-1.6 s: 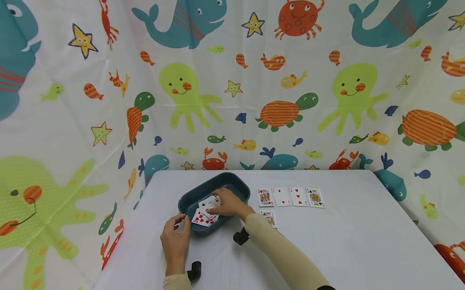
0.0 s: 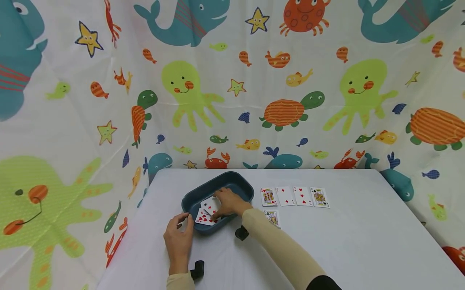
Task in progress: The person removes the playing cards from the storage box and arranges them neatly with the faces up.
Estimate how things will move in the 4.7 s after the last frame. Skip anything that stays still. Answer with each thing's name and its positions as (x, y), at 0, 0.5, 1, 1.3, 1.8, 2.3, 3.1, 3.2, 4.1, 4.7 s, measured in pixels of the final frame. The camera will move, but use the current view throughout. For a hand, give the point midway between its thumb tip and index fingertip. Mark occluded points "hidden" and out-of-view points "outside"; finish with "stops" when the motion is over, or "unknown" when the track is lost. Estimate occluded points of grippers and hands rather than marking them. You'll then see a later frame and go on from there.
four of diamonds playing card: (212, 207) (213, 201) (221, 197) (229, 194) (243, 193) (261, 195) (286, 208) (288, 211) (295, 229) (295, 233)
right hand: (208, 208) (207, 201) (215, 196) (221, 194) (235, 191) (253, 192) (277, 207) (279, 209) (287, 228) (286, 233)

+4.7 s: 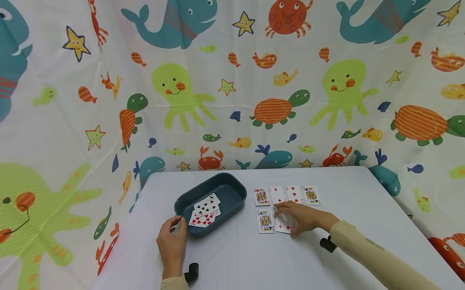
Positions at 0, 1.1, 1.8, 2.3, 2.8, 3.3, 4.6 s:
right hand: (278, 227) (271, 214) (256, 197) (243, 193) (227, 201) (218, 200) (196, 206)

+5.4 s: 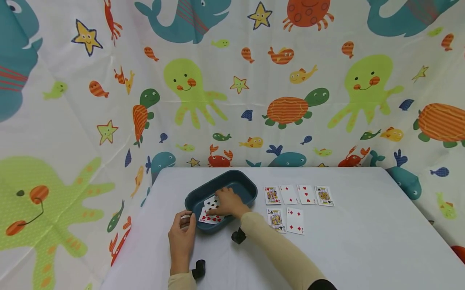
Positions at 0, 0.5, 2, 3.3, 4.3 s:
eight of spades playing card: (213, 204) (211, 205) (212, 202) (223, 190) (256, 189)
right hand: (207, 205) (206, 207) (207, 204) (215, 190) (254, 190)

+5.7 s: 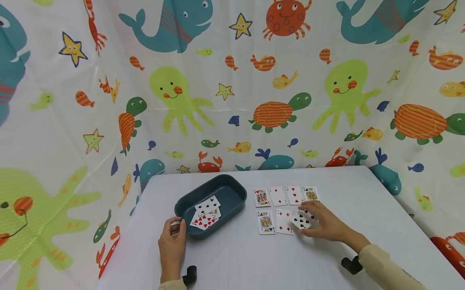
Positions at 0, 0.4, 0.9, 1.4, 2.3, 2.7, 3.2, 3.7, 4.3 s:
right hand: (296, 221) (298, 225) (295, 225) (293, 226) (283, 201) (263, 200) (235, 201) (217, 200) (201, 201)

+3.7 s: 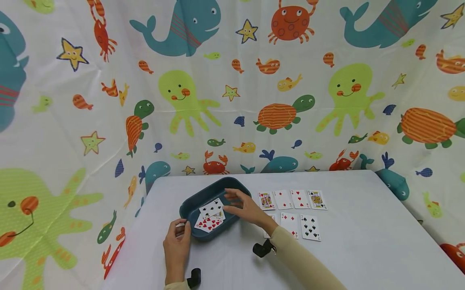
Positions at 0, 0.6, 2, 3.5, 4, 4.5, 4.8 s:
five of spades playing card: (212, 207) (212, 207) (207, 210) (205, 205) (209, 201) (223, 195) (231, 194)
right hand: (221, 200) (205, 200) (202, 210) (201, 205) (204, 200) (218, 194) (227, 194)

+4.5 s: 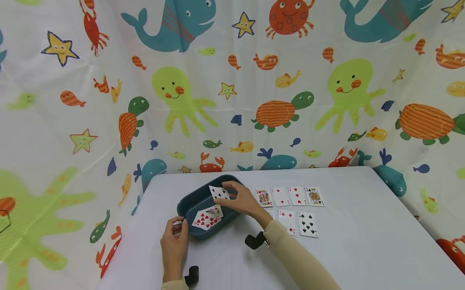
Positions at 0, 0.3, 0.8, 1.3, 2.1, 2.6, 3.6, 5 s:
five of spades playing card: (220, 194) (229, 193) (249, 196) (282, 199) (328, 210) (336, 221) (332, 228) (334, 227)
right hand: (215, 193) (224, 192) (247, 197) (276, 201) (324, 209) (330, 222) (324, 231) (255, 208)

